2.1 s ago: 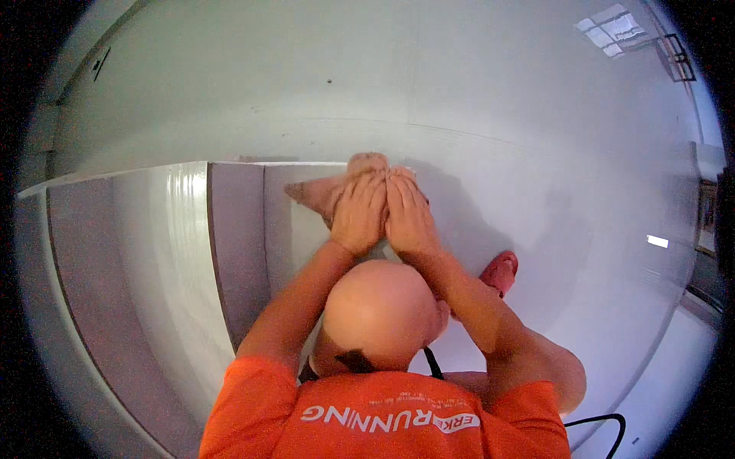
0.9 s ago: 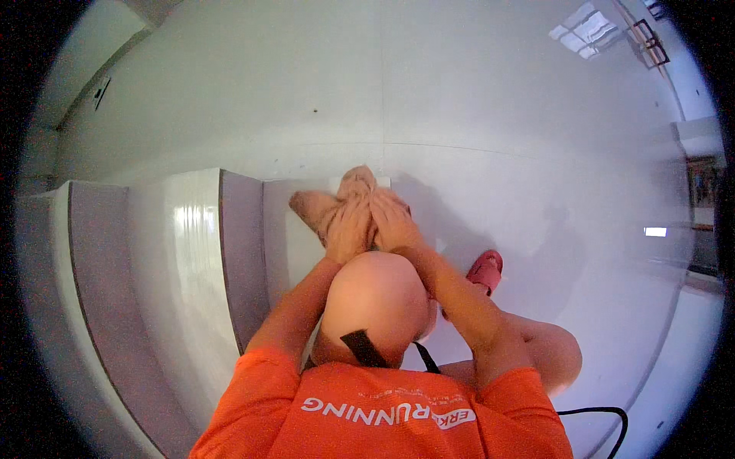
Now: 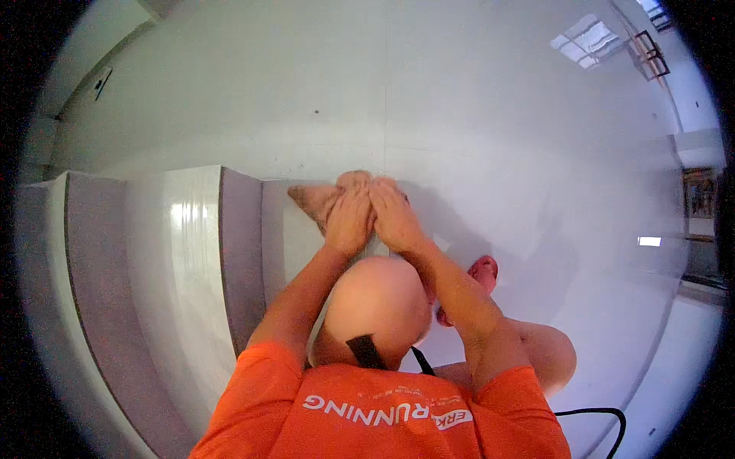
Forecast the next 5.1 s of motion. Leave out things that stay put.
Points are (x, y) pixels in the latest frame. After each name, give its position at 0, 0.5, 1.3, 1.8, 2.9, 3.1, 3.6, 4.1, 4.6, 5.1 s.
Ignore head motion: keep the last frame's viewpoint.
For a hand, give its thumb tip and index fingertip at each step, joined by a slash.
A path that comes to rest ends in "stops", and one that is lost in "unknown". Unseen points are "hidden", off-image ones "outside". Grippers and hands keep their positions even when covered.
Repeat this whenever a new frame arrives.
pinkish-brown cleaning cloth: (347, 202) (336, 219) (320, 228) (277, 193) (290, 188) (281, 181) (280, 178) (321, 187) (313, 181) (324, 203)
left hand: (371, 206)/(370, 186) (359, 236)/(354, 213) (339, 253)/(335, 233) (283, 187)/(271, 175) (309, 207)/(299, 189) (297, 177)/(288, 162) (300, 171)/(296, 159) (336, 202)/(334, 184) (330, 192)/(329, 176) (338, 221)/(339, 208)
right hand: (379, 212)/(373, 188) (364, 230)/(355, 209) (352, 243)/(338, 225) (285, 188)/(276, 177) (318, 202)/(305, 186) (299, 181)/(288, 165) (306, 173)/(303, 162) (344, 198)/(337, 181) (336, 189)/(329, 169) (347, 218)/(340, 200)

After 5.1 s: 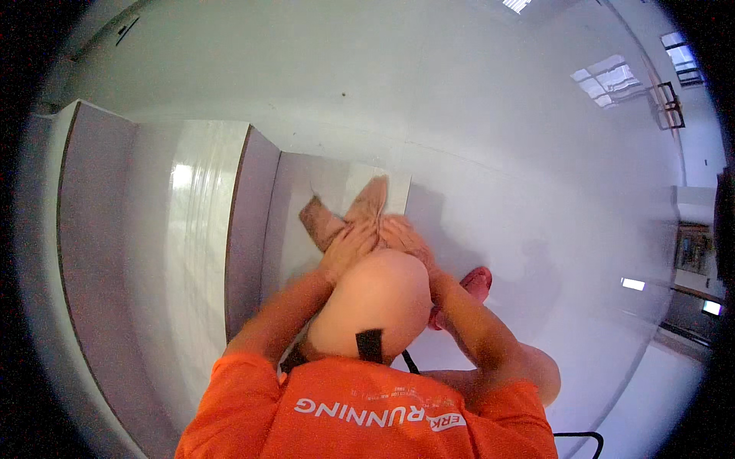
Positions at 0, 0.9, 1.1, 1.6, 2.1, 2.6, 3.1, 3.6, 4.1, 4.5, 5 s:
pinkish-brown cleaning cloth: (358, 224) (333, 191) (294, 222) (279, 261) (285, 264) (285, 232) (356, 220) (376, 217) (380, 152) (371, 176) (369, 131)
left hand: (374, 249)/(375, 231) (355, 202)/(351, 185) (306, 230)/(298, 210) (301, 274)/(290, 246) (302, 276)/(290, 254) (297, 224)/(274, 215) (387, 214)/(364, 198) (409, 201)/(386, 189) (396, 131)/(373, 126) (381, 154)/(359, 160) (378, 134)/(362, 146)
right hand: (386, 246)/(381, 223) (363, 203)/(354, 176) (332, 215)/(322, 201) (393, 212)/(389, 210) (371, 197)/(362, 180) (378, 196)/(364, 179) (397, 216)/(379, 196) (409, 211)/(394, 189) (400, 140)/(378, 125) (388, 159)/(360, 153) (378, 114)/(357, 117)

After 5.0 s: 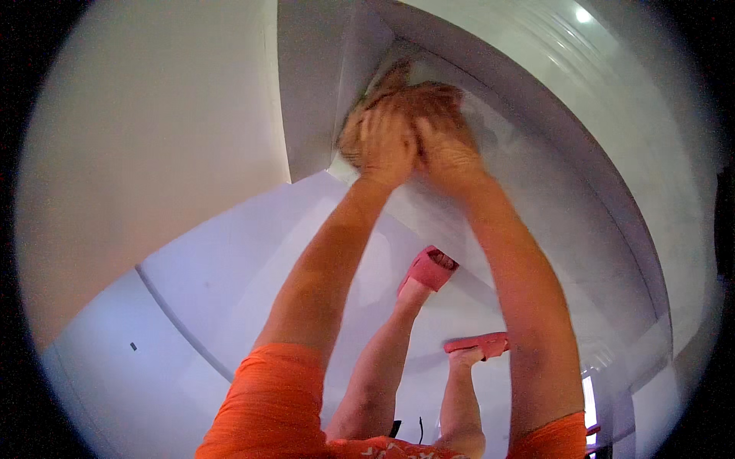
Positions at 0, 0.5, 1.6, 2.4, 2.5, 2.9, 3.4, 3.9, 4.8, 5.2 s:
pinkish-brown cleaning cloth: (402, 118) (507, 287) (403, 259) (441, 276) (428, 276) (400, 252) (406, 239) (501, 219) (513, 395) (494, 302)
left hand: (405, 134)/(396, 107) (516, 295)/(514, 276) (416, 294)/(387, 270) (462, 295)/(437, 274) (441, 296)/(422, 275) (409, 268)/(395, 245) (421, 281)/(391, 259) (486, 329)/(472, 308) (490, 421)/(493, 391) (462, 292)/(443, 261)
right hand: (416, 138)/(414, 102) (523, 307)/(523, 290) (409, 250)/(402, 220) (452, 267)/(436, 248) (437, 268)/(419, 249) (400, 242)/(381, 223) (420, 199)/(412, 163) (513, 199)/(503, 170) (522, 401)/(531, 377) (513, 332)/(538, 305)

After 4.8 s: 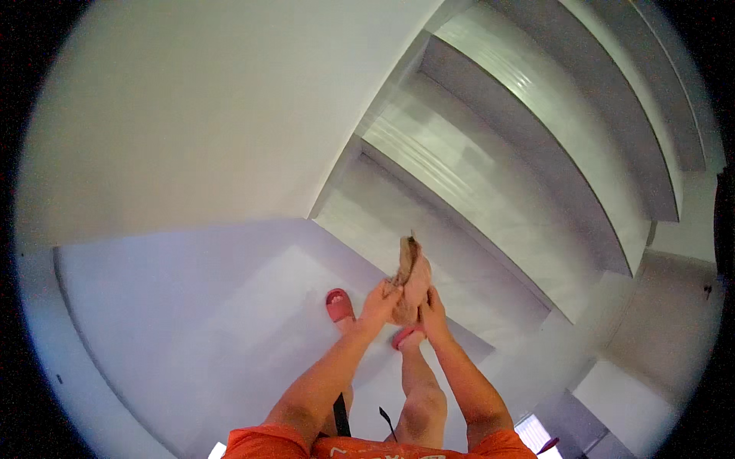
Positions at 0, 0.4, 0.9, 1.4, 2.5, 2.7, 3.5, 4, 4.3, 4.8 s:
pinkish-brown cleaning cloth: (410, 281) (385, 220) (370, 154) (374, 154) (375, 155) (376, 154) (394, 177) (391, 177) (376, 157) (388, 149)
left hand: (399, 280)/(397, 277) (371, 216)/(362, 207) (366, 175)/(361, 156) (374, 168)/(370, 150) (384, 164)/(383, 148) (386, 161)/(384, 146) (401, 185)/(392, 168) (397, 184)/(388, 166) (388, 167)/(378, 150) (386, 156)/(387, 146)
right hand: (419, 292)/(420, 283) (397, 234)/(404, 217) (374, 169)/(370, 157) (379, 176)/(370, 158) (388, 174)/(377, 155) (387, 170)/(377, 152) (395, 188)/(390, 171) (394, 189)/(389, 173) (388, 174)/(380, 156) (387, 172)/(380, 149)

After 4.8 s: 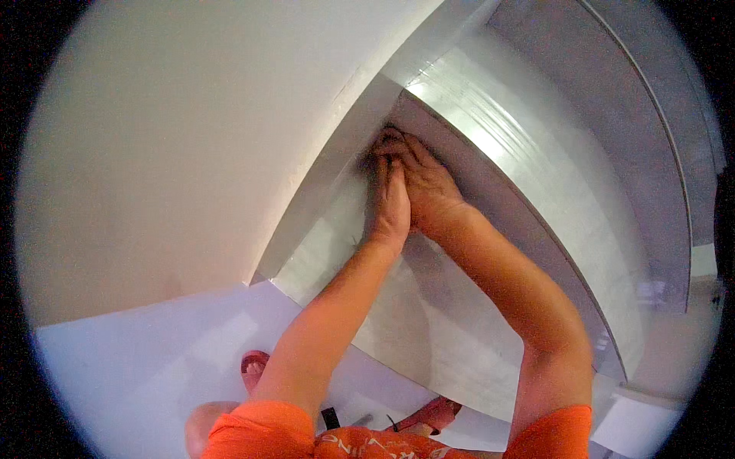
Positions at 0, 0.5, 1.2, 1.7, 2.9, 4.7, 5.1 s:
pinkish-brown cleaning cloth: (393, 149) (417, 188) (440, 233) (397, 209) (398, 224) (385, 237) (368, 202)
left hand: (390, 160)/(388, 148) (427, 195)/(421, 179) (436, 208)/(431, 193) (384, 148)/(389, 162) (420, 212)/(396, 163) (395, 276)/(401, 255) (373, 246)/(376, 227)
right hand: (391, 189)/(379, 148) (423, 230)/(412, 187) (453, 241)/(458, 234) (399, 199)/(408, 204) (408, 150)/(410, 174) (395, 144)/(395, 164) (409, 158)/(405, 176)

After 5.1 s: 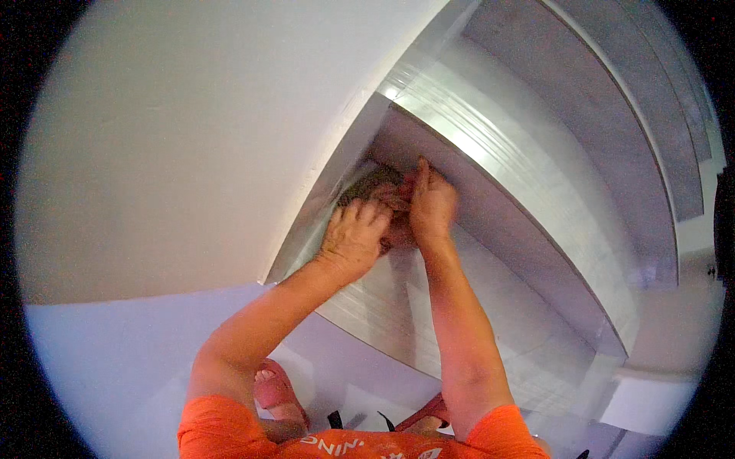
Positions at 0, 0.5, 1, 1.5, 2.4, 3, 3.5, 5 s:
pinkish-brown cleaning cloth: (377, 204) (383, 220) (420, 304) (403, 291) (373, 225) (391, 248) (368, 219) (369, 222)
left hand: (387, 247)/(387, 228) (391, 251)/(395, 231) (414, 333)/(424, 319) (403, 321)/(412, 307) (386, 270)/(386, 253) (395, 288)/(401, 271) (379, 260)/(381, 247) (379, 270)/(384, 251)
right hand: (415, 156)/(410, 175) (414, 157)/(409, 175) (414, 165)/(410, 178) (407, 165)/(403, 187) (406, 159)/(400, 179) (404, 154)/(398, 174) (395, 143)/(392, 161) (390, 140)/(385, 158)

